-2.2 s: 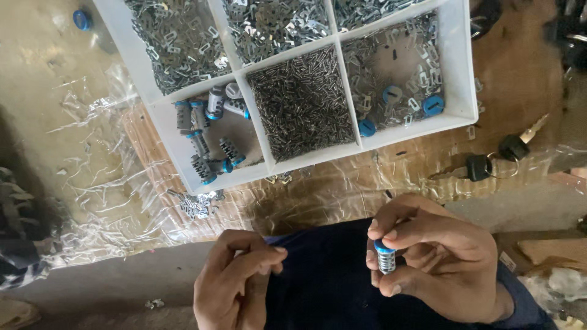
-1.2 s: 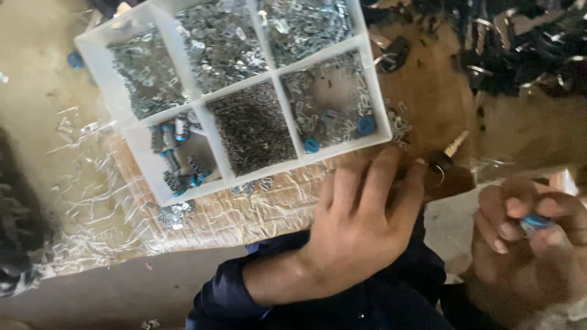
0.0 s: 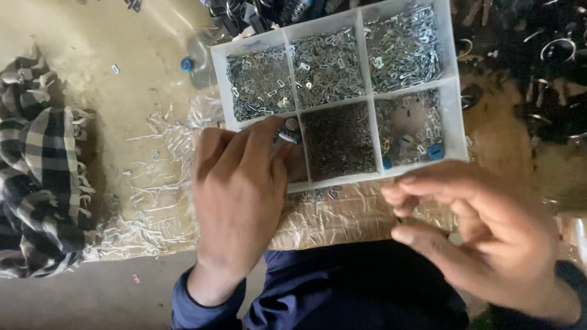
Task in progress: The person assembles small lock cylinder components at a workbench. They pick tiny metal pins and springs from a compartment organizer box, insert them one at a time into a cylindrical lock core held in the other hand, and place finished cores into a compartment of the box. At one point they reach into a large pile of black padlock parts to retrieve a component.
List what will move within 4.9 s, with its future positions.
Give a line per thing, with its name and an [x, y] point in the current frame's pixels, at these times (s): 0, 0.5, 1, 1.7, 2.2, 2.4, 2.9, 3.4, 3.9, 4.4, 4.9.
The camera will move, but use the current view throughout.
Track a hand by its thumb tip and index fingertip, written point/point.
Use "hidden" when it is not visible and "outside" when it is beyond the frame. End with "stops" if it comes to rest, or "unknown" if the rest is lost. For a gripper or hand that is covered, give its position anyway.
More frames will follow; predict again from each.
blue-capped lock core: [339, 119] [388, 110] [377, 139] [377, 137] [376, 144] [378, 143] [378, 153] [378, 154] [383, 133] [379, 146] [383, 133]
left hand: [284, 156]/[270, 132] [347, 168]/[347, 150] [355, 162]/[349, 147] [347, 139]/[347, 123] [358, 149]/[352, 135] [357, 151]/[351, 139] [357, 152]/[351, 142] [363, 159]/[352, 152] [355, 146]/[345, 135] [361, 152]/[351, 134] [354, 146]/[347, 123]
right hand: [404, 231]/[409, 185] [389, 129]/[382, 99] [386, 142]/[379, 111] [386, 152]/[388, 116] [386, 160]/[385, 118] [384, 157]/[382, 115] [385, 164]/[385, 129] [386, 168]/[390, 143] [390, 149]/[387, 110] [392, 157]/[391, 128] [389, 147]/[391, 114]

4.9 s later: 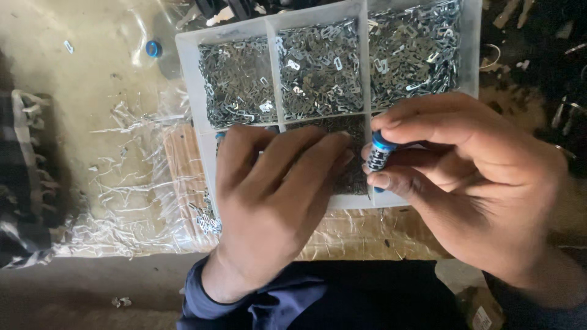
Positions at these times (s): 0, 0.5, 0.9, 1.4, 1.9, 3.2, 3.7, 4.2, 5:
blue-capped lock core: [380, 152] [374, 159] [379, 143] [373, 143] [369, 162] [371, 160] [377, 175] [387, 143] [375, 168]
left hand: [345, 165]/[338, 143] [353, 180]/[344, 167] [346, 154]/[343, 142] [340, 160]/[346, 143] [345, 171]/[342, 162] [346, 176]/[337, 155] [356, 182]/[340, 180] [343, 160]/[346, 148] [359, 185]/[335, 174]
right hand: [385, 170]/[391, 134] [389, 177]/[393, 144] [383, 160]/[382, 128] [380, 166]/[380, 126] [378, 183]/[378, 151] [380, 178]/[379, 146] [371, 191]/[384, 161] [386, 166]/[396, 121] [372, 184]/[377, 154]

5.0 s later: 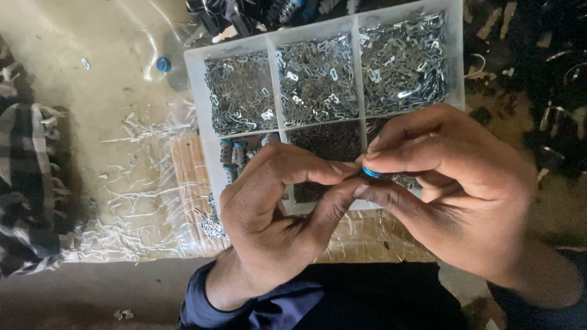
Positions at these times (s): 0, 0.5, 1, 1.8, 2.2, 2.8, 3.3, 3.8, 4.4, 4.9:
blue-capped lock core: [371, 171] [359, 190] [373, 159] [383, 167] [428, 279] [396, 281] [344, 280] [444, 281] [503, 267] [467, 308]
left hand: [356, 187]/[333, 177] [357, 202]/[341, 185] [347, 172]/[336, 158] [355, 176]/[339, 152] [407, 252]/[412, 232] outside outside [359, 297]/[365, 296] [406, 244]/[420, 228] [350, 264]/[371, 243]
right hand: [369, 186]/[371, 158] [358, 200]/[362, 184] [376, 172]/[384, 134] [391, 187]/[384, 149] [427, 295]/[436, 258] [400, 293]/[401, 277] [352, 289]/[351, 273] [434, 299]/[455, 273] [486, 283]/[524, 256] [460, 329]/[484, 298]

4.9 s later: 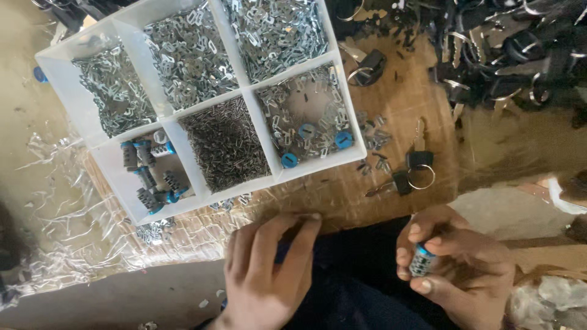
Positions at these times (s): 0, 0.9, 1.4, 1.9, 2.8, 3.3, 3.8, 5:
blue-capped lock core: [422, 261] [335, 270] [304, 280] [276, 293] [305, 275] [330, 268] [397, 265] [315, 284]
left hand: [301, 241]/[313, 216] [310, 274]/[295, 270] [272, 277]/[248, 275] [260, 290]/[237, 268] [248, 269]/[236, 269] [321, 275]/[319, 272] [357, 237]/[349, 200] [304, 302]/[296, 291]
right hand: [419, 282]/[434, 248] [339, 285]/[335, 254] [312, 292]/[305, 259] [290, 317]/[271, 284] [311, 294]/[303, 256] [334, 293]/[334, 259] [391, 293]/[399, 256] [324, 299]/[315, 265]

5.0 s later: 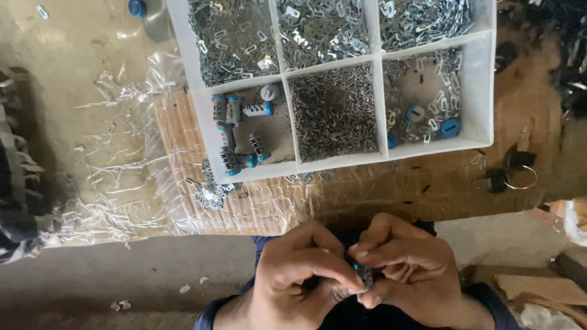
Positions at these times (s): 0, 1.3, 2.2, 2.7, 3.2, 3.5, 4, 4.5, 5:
blue-capped lock core: [363, 276] [368, 283] [370, 265] [360, 265] [357, 308] [341, 274] [355, 274] [363, 273] [352, 268]
left hand: [359, 291]/[355, 279] [372, 297]/[363, 256] [359, 276]/[374, 279] [350, 285]/[351, 279] [353, 316]/[353, 282] [331, 294]/[324, 275] [333, 280]/[327, 277] [355, 293]/[359, 288] [288, 233]/[250, 198]
right hand: [370, 292]/[365, 256] [376, 305]/[361, 272] [379, 283]/[376, 258] [367, 288]/[360, 250] [362, 315]/[352, 289] [345, 297]/[334, 260] [360, 297]/[360, 257] [370, 293]/[364, 263] [356, 290]/[351, 250]

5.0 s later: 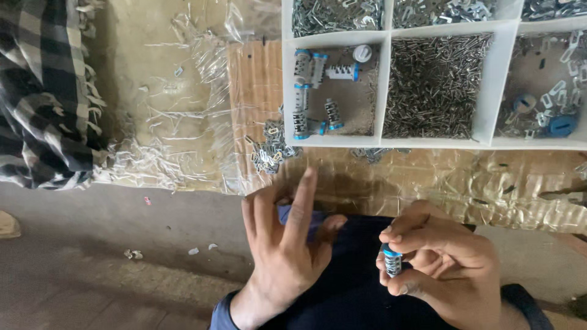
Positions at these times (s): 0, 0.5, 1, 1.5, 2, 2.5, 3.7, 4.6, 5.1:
blue-capped lock core: [393, 260] [399, 256] [429, 263] [412, 258] [416, 250] [386, 278] [402, 241] outside [371, 251]
black-headed keys on a ring: [574, 196] [574, 196] [574, 196] [574, 196] [574, 196] [574, 196] [574, 196] [521, 255] [305, 279]
left hand: [330, 212]/[301, 169] [302, 225]/[303, 212] [418, 270]/[411, 259] [406, 268]/[396, 258] [417, 261]/[411, 256] [382, 277]/[385, 241] [385, 257]/[391, 255] [519, 263]/[534, 232] [324, 272]/[313, 255]
right hand: [392, 283]/[395, 242] [397, 278]/[405, 238] [423, 283]/[435, 242] [413, 275]/[421, 238] [422, 270]/[428, 234] [394, 288]/[393, 259] [402, 260]/[409, 226] [585, 255]/outside [388, 254]/[384, 232]

